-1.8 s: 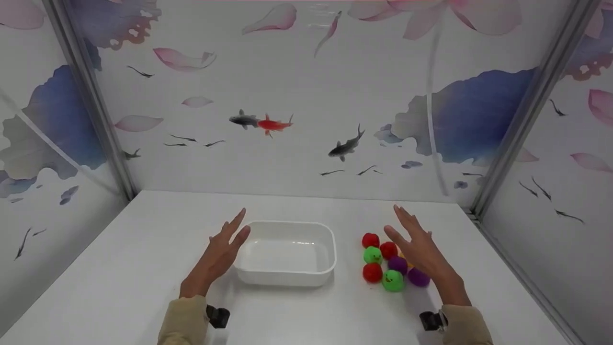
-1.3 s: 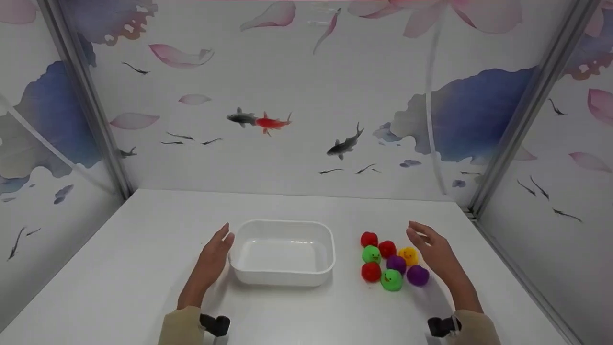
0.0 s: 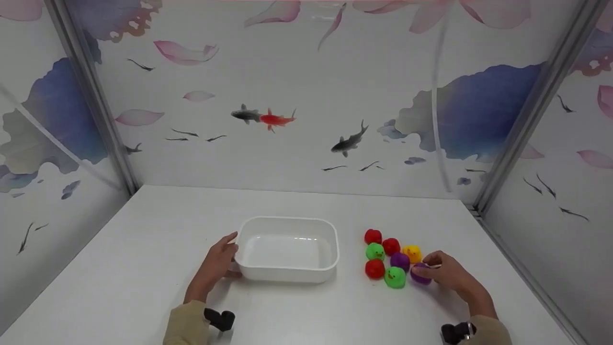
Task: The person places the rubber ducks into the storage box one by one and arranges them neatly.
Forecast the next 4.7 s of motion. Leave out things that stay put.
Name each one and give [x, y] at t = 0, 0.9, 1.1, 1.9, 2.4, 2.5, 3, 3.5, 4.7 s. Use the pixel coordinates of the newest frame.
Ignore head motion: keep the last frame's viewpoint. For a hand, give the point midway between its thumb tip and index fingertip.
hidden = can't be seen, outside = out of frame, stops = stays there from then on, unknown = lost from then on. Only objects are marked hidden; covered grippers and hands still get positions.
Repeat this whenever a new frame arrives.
purple rubber duck: [421, 273] [424, 263] [420, 255] [398, 240] [372, 219] [364, 213] [323, 206] [286, 216] [259, 241]
right hand: [420, 266] [422, 258] [418, 252] [400, 235] [373, 215] [366, 210] [324, 204] [287, 213] [263, 236]

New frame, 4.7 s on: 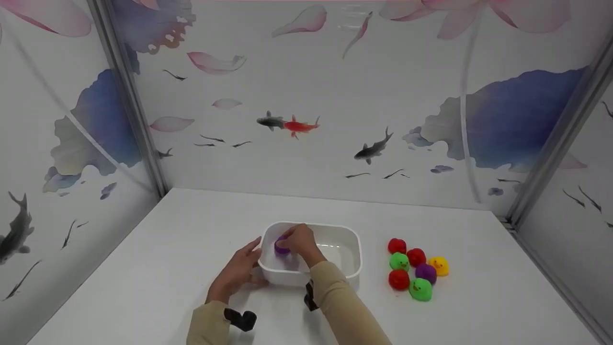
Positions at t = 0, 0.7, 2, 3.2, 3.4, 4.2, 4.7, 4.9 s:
right hand: [285, 241] [285, 242] [338, 226] [419, 240] [429, 243] [435, 265] [434, 272] [434, 273]

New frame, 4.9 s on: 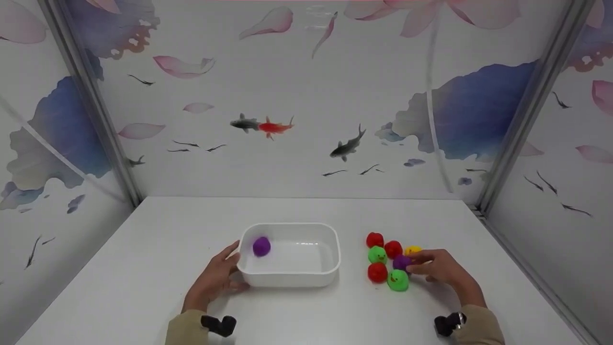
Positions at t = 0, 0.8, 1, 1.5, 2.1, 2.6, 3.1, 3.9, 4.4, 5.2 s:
purple rubber duck: [402, 264] [402, 251] [397, 249] [388, 241] [363, 231] [335, 220] [304, 218] [281, 230] [278, 239] [278, 245]
right hand: [410, 263] [409, 253] [403, 249] [394, 241] [368, 227] [338, 217] [306, 216] [284, 229] [282, 237] [283, 243]

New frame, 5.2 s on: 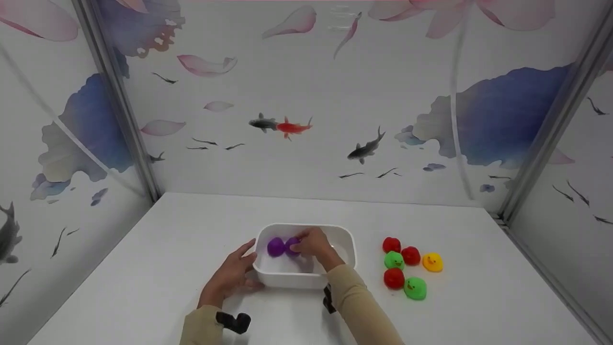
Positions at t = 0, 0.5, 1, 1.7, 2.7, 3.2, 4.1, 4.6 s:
right hand: [298, 244] [297, 243] [303, 232] [356, 218] [417, 223] [415, 240] [413, 247] [411, 251]

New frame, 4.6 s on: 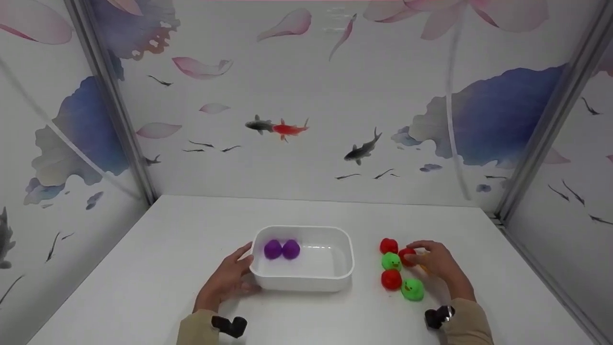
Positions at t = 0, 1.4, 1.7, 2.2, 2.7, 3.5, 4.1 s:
red rubber duck: [408, 257] [383, 234] [373, 236] [351, 240] [327, 239] [311, 248] [307, 250]
right hand: [409, 252] [387, 229] [377, 231] [356, 236] [331, 236] [314, 247] [312, 249]

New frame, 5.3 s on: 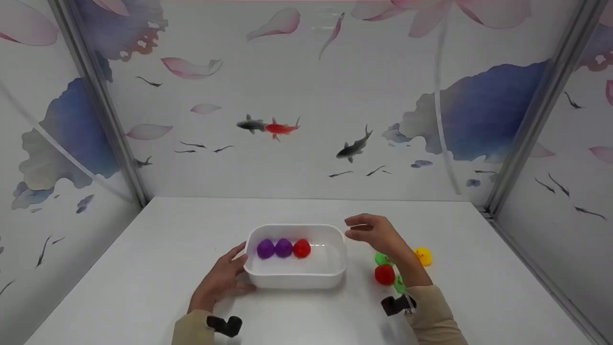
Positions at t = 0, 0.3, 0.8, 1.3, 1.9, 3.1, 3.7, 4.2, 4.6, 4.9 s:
red rubber duck: [381, 242] [381, 242] [381, 242] [381, 242] [382, 241] [379, 234] [365, 226] [348, 229] [333, 231] [325, 236]
right hand: [350, 227] [369, 223] [387, 225] [388, 234] [389, 239] [385, 230] [368, 220] [350, 224] [334, 227] [328, 233]

